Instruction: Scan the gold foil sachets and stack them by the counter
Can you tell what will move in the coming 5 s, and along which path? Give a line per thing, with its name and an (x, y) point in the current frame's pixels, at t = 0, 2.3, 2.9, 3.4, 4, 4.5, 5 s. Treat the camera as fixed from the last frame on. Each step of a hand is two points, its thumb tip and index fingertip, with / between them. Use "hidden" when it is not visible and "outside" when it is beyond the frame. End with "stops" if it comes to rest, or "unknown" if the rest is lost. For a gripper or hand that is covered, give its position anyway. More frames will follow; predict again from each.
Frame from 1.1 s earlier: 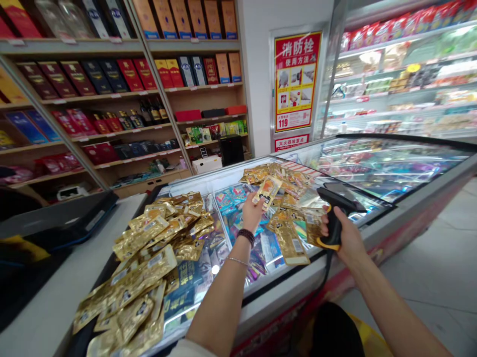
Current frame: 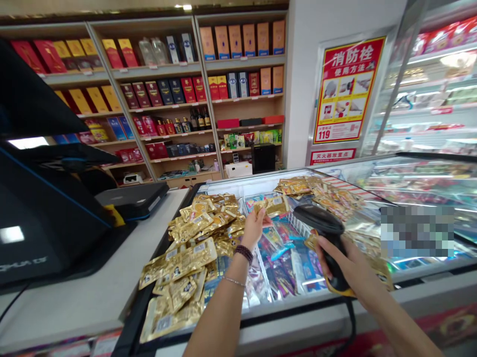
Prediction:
black and yellow barcode scanner: (329, 241) (410, 238) (430, 238) (433, 239) (421, 239) (335, 231) (287, 232)
gold foil sachet: (270, 205) (195, 213) hidden hidden hidden hidden hidden
gold foil sachet: hidden hidden (341, 197) (339, 206) (300, 205) (266, 199) (249, 203)
left hand: (266, 206)/(266, 215) (191, 225)/(201, 211) (354, 212)/(339, 200) (339, 202)/(335, 210) (293, 206)/(289, 207) (259, 203)/(256, 206) (242, 204)/(242, 208)
right hand: (317, 236)/(318, 248) (402, 223)/(397, 236) (429, 226)/(414, 230) (431, 226)/(416, 230) (413, 226)/(407, 231) (322, 229)/(326, 245) (276, 238)/(281, 246)

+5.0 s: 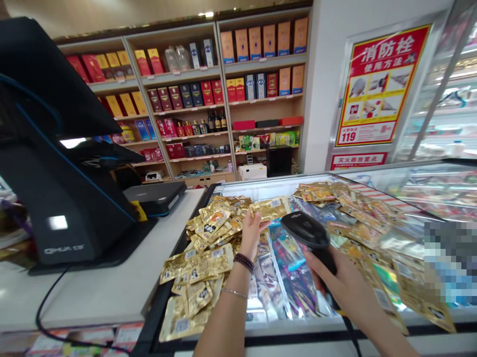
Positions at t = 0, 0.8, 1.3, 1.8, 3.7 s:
gold foil sachet: (269, 208) (267, 211) (223, 209) (218, 208) hidden
left hand: (262, 209)/(260, 213) (263, 211)/(260, 215) (226, 220)/(235, 207) (227, 219)/(229, 210) (313, 215)/(307, 221)

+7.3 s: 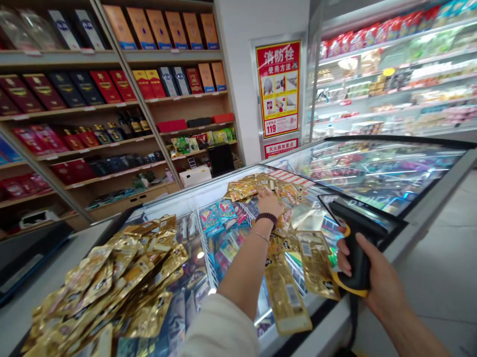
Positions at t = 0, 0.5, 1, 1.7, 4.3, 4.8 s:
black and yellow barcode scanner: (356, 244) (356, 245) (319, 269) (240, 320) (334, 251) (343, 237)
gold foil sachet: hidden (254, 196) (228, 226) (213, 233) (81, 281) hidden
left hand: (284, 203)/(270, 191) (256, 202)/(254, 196) (210, 226)/(220, 225) (188, 237)/(203, 228) (123, 287)/(139, 272) (289, 235)/(282, 216)

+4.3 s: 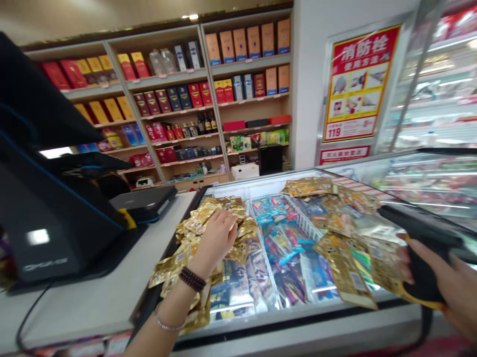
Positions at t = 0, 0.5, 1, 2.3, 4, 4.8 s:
black and yellow barcode scanner: (423, 250) (438, 247) (435, 246) (320, 256) hidden hidden
gold foil sachet: hidden (348, 225) (330, 210) (280, 203) (217, 195) (208, 214)
left hand: (235, 224)/(241, 220) (358, 237)/(351, 218) (327, 220)/(324, 211) (261, 204)/(270, 200) (216, 197)/(219, 190) (213, 225)/(219, 217)
right hand: (401, 244)/(404, 246) (434, 238)/(419, 241) (434, 239)/(422, 243) (308, 263)/(318, 278) unknown

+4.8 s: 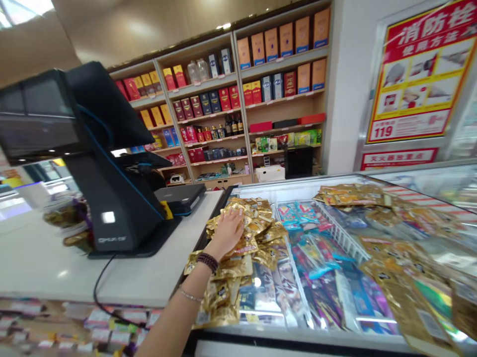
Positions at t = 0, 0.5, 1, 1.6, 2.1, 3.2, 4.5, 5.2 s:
black and yellow barcode scanner: hidden outside outside outside outside (350, 266) (370, 277) hidden
long gold foil sachet: (406, 302) (406, 302) (403, 259) (394, 264) (386, 257) (294, 218) (287, 218) (232, 220)
left hand: (241, 225)/(248, 218) (401, 276)/(391, 237) (400, 244)/(386, 231) (385, 268)/(385, 244) (372, 264)/(367, 243) (286, 215)/(282, 214) (279, 215)/(276, 212) (221, 228)/(218, 214)

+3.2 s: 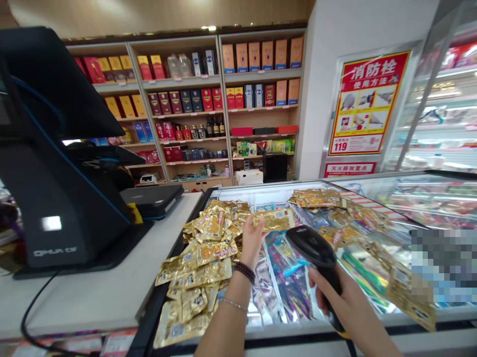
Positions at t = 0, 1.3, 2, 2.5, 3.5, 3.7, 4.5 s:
black and yellow barcode scanner: (319, 260) (334, 267) hidden hidden (448, 271) (434, 273) (350, 278)
long gold foil sachet: (273, 219) (266, 219) (212, 223) hidden hidden hidden hidden
gold foil sachet: hidden hidden (327, 242) (327, 242) (337, 235) (320, 226) (297, 222)
left hand: (266, 217)/(262, 215) (259, 216)/(256, 214) (201, 231)/(198, 216) (255, 217)/(254, 206) (327, 240)/(330, 238) (319, 230)/(316, 230) (279, 216)/(291, 218)
right hand: (309, 267)/(313, 281) (321, 273)/(327, 291) unknown

